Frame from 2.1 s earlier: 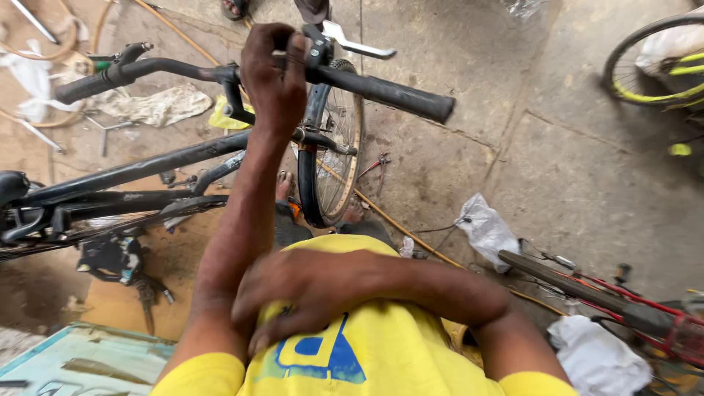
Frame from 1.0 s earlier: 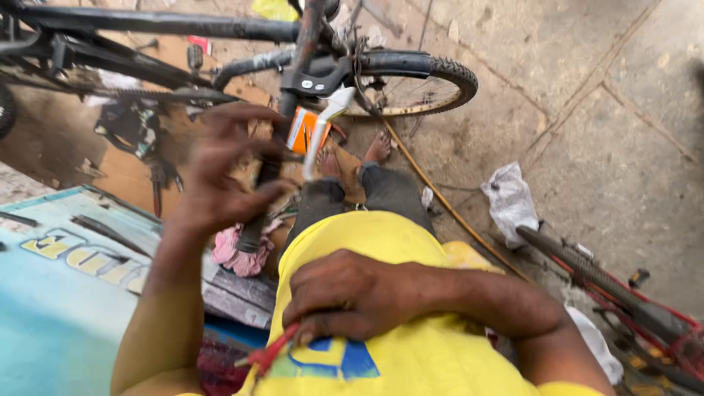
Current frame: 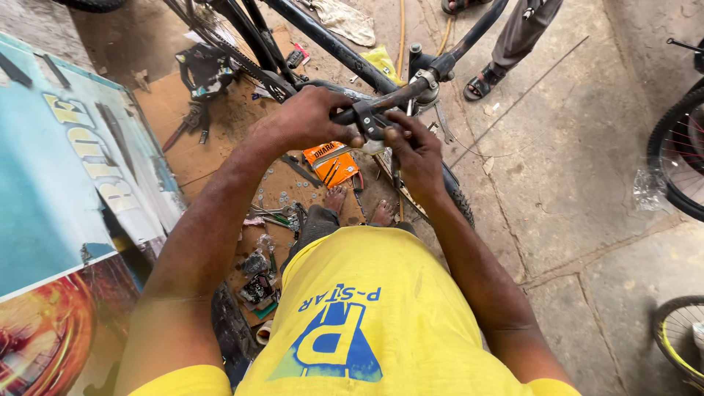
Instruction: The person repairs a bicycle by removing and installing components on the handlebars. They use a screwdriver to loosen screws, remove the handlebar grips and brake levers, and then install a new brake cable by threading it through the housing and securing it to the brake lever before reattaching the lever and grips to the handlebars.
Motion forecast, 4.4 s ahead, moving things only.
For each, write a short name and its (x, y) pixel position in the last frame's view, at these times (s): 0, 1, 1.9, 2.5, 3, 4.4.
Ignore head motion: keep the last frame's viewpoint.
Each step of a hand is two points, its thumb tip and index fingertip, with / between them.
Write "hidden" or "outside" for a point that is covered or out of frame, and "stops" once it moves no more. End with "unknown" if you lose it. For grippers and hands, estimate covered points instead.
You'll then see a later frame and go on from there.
black bicycle: (357, 66) (350, 71) (365, 49) (348, 46) (346, 48) (339, 52)
red three-way hex wrench: (405, 132) (427, 123) (403, 119) (421, 113) (431, 106) (369, 78)
silver and black brake lever: (372, 130) (379, 142) (360, 111) (345, 107) (342, 105) (359, 105)
left hand: (359, 150)/(347, 124) (355, 134)/(371, 127) (364, 131)/(339, 121) (356, 132)/(343, 118) (364, 128)/(341, 120) (379, 126)/(356, 126)
right hand: (385, 133)/(383, 118) (407, 128)/(400, 117) (382, 125)/(378, 114) (406, 125)/(406, 87) (423, 109)/(428, 82) (368, 80)/(362, 68)

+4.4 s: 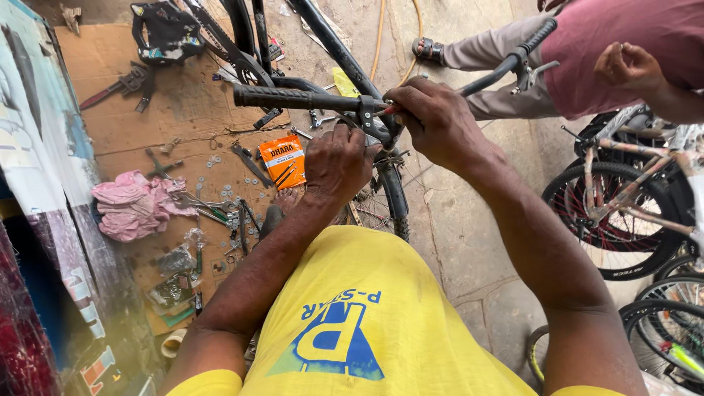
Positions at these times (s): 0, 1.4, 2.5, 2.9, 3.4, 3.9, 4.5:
black bicycle: (350, 66) (336, 57) (335, 58) (334, 54) (333, 50) (341, 47) (350, 47)
red three-way hex wrench: (393, 109) (386, 103) (383, 97) (386, 97) (377, 88) (383, 99) (379, 84)
left hand: (379, 149)/(355, 144) (379, 150)/(357, 145) (373, 144)/(352, 141) (320, 108)/(290, 80) (309, 93)/(284, 75) (311, 103)/(284, 78) (313, 102)/(282, 82)
right hand: (391, 110)/(389, 98) (400, 84)/(409, 80) (369, 85)/(393, 108) (402, 101)/(374, 89) (371, 89)/(389, 88) (380, 66)/(392, 42) (369, 85)/(399, 105)

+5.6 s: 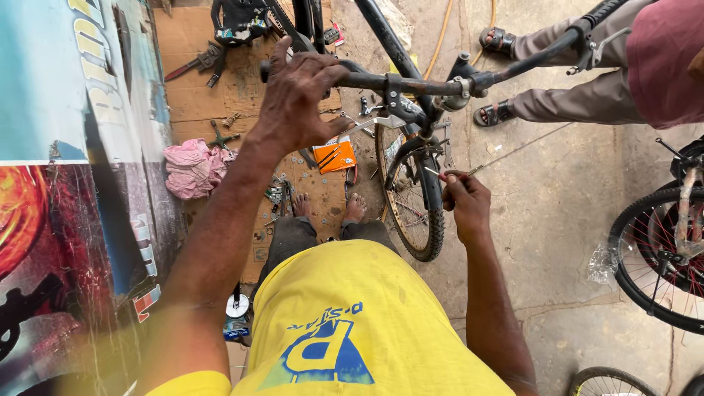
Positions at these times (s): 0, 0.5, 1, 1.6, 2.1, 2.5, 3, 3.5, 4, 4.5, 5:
black bicycle: (403, 62) (323, 134) stops
red three-way hex wrench: (455, 178) (391, 213) hidden hidden hidden hidden hidden hidden (320, 209) (308, 187) hidden
orange brake cable packet: (334, 154) (334, 154) (334, 154) (334, 154) (283, 166) (263, 162) (225, 140) (274, 176) (281, 184) (270, 191) (251, 204)
silver and black brake lever: (387, 117) (401, 217) stops
left hand: (345, 121)/(345, 76) (274, 129)/(267, 121) (295, 253)/(296, 257) (313, 257)/(314, 262) (311, 245)/(312, 250) (308, 252)/(308, 256) (290, 242)/(288, 239) (279, 186)/(278, 180) (258, 170)/(256, 169) (260, 196)/(264, 190) (244, 170)/(248, 167)
right hand: (453, 176)/(445, 175) (390, 213)/(386, 205) (346, 231)/(345, 229) (331, 228)/(330, 233) (326, 211)/(325, 215) (319, 224)/(320, 225) (327, 241)/(329, 247) (318, 180)/(312, 173) (326, 204)/(329, 200) (290, 185)/(293, 179) (244, 205)/(248, 192)

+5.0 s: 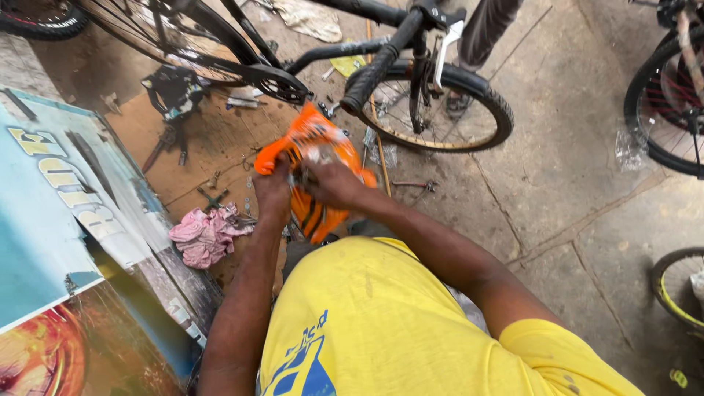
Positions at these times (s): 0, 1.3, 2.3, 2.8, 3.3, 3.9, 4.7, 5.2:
red three-way hex wrench: hidden (464, 210) (464, 217) (464, 221) (438, 202) (403, 178) (458, 195) (513, 208)
orange brake cable packet: (315, 171) (377, 158) (340, 137) (346, 134) (353, 141) (355, 148) (317, 131) (349, 93)
black brake cable: hidden (420, 184) (387, 188) (440, 217) (381, 163) (379, 187) (398, 166) (466, 219)
left hand: (288, 156)/(290, 155) (326, 146)/(330, 143) (313, 127)/(316, 125) (335, 133)/(337, 127) (348, 145)/(349, 141) (347, 152)/(346, 148) (305, 133)/(305, 129) (377, 135)/(364, 127)
right hand: (305, 190)/(302, 175) (462, 173)/(447, 173) (425, 207)/(418, 208) (450, 201)/(455, 220) (385, 180)/(388, 171) (391, 181)/(392, 169) (445, 190)/(445, 188) (495, 196)/(504, 193)

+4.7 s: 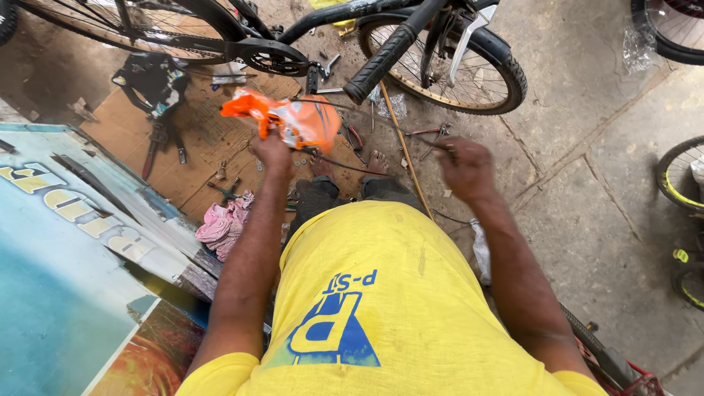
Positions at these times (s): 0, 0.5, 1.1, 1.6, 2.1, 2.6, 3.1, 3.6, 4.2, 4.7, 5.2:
red three-way hex wrench: (452, 154) (513, 161) (451, 161) (471, 142) (452, 108) (449, 103) (459, 125) (455, 124) (438, 98) (441, 84) (442, 91)
orange brake cable packet: (288, 119) (307, 67) (401, 99) stops
black brake cable: (380, 137) (462, 185) (431, 145) (438, 129) (421, 106) (418, 101) (428, 117) (427, 106) (417, 92) (417, 79) (421, 72)
silver and black brake lever: (473, 26) (473, 26) (473, 26) (473, 26) (415, 97) (412, 86) (412, 83) (418, 76) (411, 81) (413, 83) (403, 84)
left hand: (277, 125)/(276, 119) (351, 107)/(336, 101) (441, 154)/(438, 150) (435, 137)/(425, 130) (398, 100)/(407, 100) (400, 87)/(404, 93) (395, 83)/(401, 91) (401, 76)/(403, 87) (393, 80)/(395, 88) (392, 86)/(389, 86) (381, 91)/(379, 91)
right hand: (437, 152)/(437, 150) (491, 151)/(501, 145) (441, 164)/(436, 137) (453, 138)/(446, 124) (436, 110)/(426, 97) (427, 104)/(422, 87) (437, 91)/(420, 97) (431, 90)/(416, 100) (432, 97)/(420, 89) (422, 82)/(419, 80) (424, 88)/(429, 84)

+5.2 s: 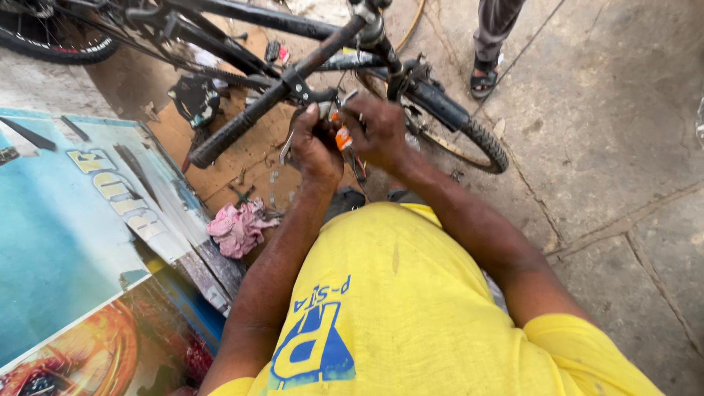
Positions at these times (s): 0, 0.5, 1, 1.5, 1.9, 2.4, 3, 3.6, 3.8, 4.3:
black bicycle: (313, 33) (313, 33) (313, 33) outside outside outside outside outside outside outside
red three-way hex wrench: (361, 121) (349, 169) (351, 136) (399, 92) (441, 42) outside (458, 15) (464, 4) (469, 2) (483, 20)
black brake cable: (339, 101) (321, 137) (327, 129) (364, 88) (478, 37) (475, 75) (491, 18) (482, 3) (487, 16) (467, 103)
silver and black brake lever: (309, 110) (294, 115) (297, 117) (357, 52) outside outside outside outside outside outside
left hand: (315, 112)/(319, 111) (302, 100)/(315, 111) (310, 98)/(317, 111) (352, 97)/(360, 39) outside outside outside outside outside outside
right hand: (343, 116)/(346, 113) (323, 140)/(316, 142) (329, 131)/(325, 127) (379, 88)/(376, 79) (428, 27)/(427, 17) outside (449, 1)/(451, 0) outside outside (463, 1)/outside

